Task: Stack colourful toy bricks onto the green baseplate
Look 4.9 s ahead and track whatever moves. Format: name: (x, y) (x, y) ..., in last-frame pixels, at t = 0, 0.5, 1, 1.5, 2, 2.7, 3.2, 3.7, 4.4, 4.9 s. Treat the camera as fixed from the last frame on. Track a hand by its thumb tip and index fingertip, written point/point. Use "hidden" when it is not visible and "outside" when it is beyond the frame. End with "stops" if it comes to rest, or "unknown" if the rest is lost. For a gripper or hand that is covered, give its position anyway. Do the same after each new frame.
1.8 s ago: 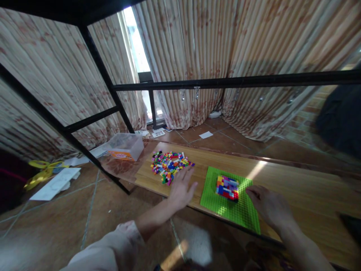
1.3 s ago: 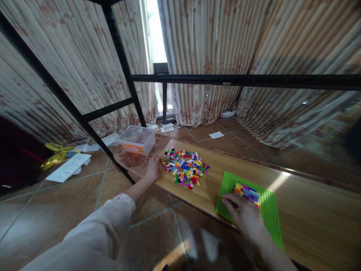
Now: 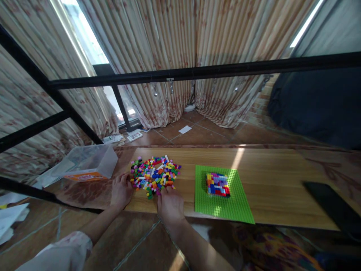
small purple brick: (160, 193) (235, 183) (229, 180) (228, 180) (227, 180) (223, 177) hidden hidden hidden hidden
small lime green brick: hidden hidden hidden hidden hidden hidden hidden hidden (233, 173) (243, 181)
right hand: (162, 195)/(161, 196) (233, 181)/(235, 193) (229, 180)/(233, 194) (228, 180)/(227, 184) (225, 180)/(228, 185) (228, 179)/(231, 184) (207, 191)/(204, 192) (163, 192)/(164, 190) (235, 173)/(236, 176) (243, 177)/(240, 179)

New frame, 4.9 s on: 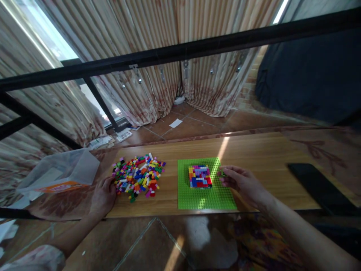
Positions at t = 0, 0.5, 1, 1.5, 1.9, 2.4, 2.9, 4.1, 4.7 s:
small lime green brick: (222, 174) (214, 174) (203, 175) stops
right hand: (223, 170)/(222, 171) (212, 174)/(210, 169) (201, 177)/(203, 173) (203, 175)/(203, 171) (203, 174)/(201, 175) (203, 174)/(201, 178) (212, 167)/(211, 168) (154, 194)/(149, 190) (154, 188)/(150, 189)

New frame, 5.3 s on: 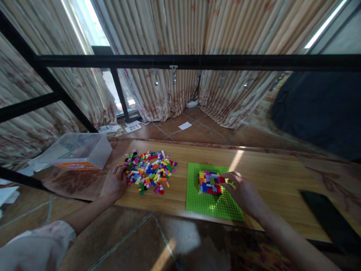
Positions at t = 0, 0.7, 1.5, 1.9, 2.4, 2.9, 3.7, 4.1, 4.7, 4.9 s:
orange toy brick: hidden hidden hidden hidden hidden hidden hidden hidden (166, 179) (183, 189)
right hand: (223, 181)/(219, 179) (216, 184)/(214, 180) (218, 184)/(215, 184) (218, 184)/(216, 185) (227, 180)/(221, 176) (227, 189)/(216, 182) (195, 197)/(189, 196) (167, 184)/(167, 184) (169, 181)/(168, 181) (187, 191)/(185, 193)

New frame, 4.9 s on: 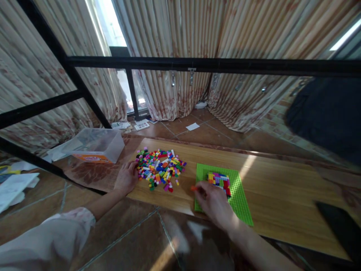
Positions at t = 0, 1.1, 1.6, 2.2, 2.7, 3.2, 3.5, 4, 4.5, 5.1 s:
orange toy brick: (193, 188) (218, 186) stops
right hand: (198, 190)/(195, 192) (219, 189)/(217, 189) (219, 188)/(216, 182) (219, 188)/(215, 184) (219, 187)/(216, 186) (219, 187)/(215, 186) (227, 188)/(219, 185) (228, 194)/(216, 187) (228, 194)/(214, 188) (244, 191)/(237, 188)

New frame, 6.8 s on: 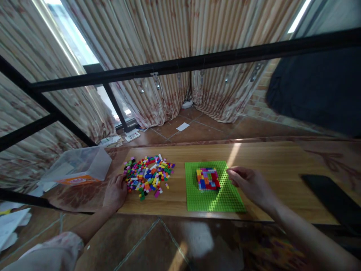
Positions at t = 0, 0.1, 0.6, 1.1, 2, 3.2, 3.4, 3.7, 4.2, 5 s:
small red brick: (228, 172) (230, 169) (227, 180) (220, 179) (219, 177) hidden hidden hidden hidden hidden
small pale yellow brick: (167, 186) (167, 186) (167, 186) (167, 186) (167, 186) (167, 186) (167, 186) (167, 186) (171, 186) (209, 184)
right hand: (228, 173)/(226, 179) (229, 169)/(229, 177) (228, 179)/(224, 183) (220, 177)/(219, 181) (218, 173)/(220, 183) (217, 173)/(216, 178) (194, 188)/(191, 187) (172, 190)/(171, 189) (172, 187)/(171, 192) (210, 186)/(208, 184)

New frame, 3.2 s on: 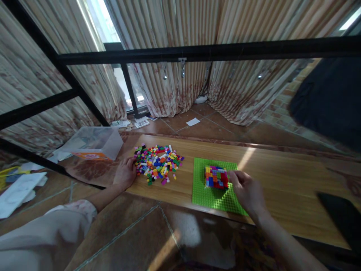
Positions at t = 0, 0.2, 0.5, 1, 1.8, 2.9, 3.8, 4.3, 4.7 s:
small pale yellow brick: (174, 176) (174, 176) (174, 176) (179, 177) (219, 182) (241, 180) (221, 177) stops
left hand: (134, 165)/(136, 159) (134, 166)/(137, 160) (134, 166)/(137, 160) (135, 166)/(137, 160) (137, 165)/(136, 158) (234, 182)/(228, 182) (195, 180)/(195, 181) stops
right hand: (228, 173)/(225, 178) (203, 182)/(199, 182) (180, 181)/(178, 179) (180, 178)/(178, 182) (221, 184)/(218, 182) (246, 180)/(238, 184) (223, 179)/(219, 179) (219, 177)/(217, 180) (220, 177)/(217, 181)

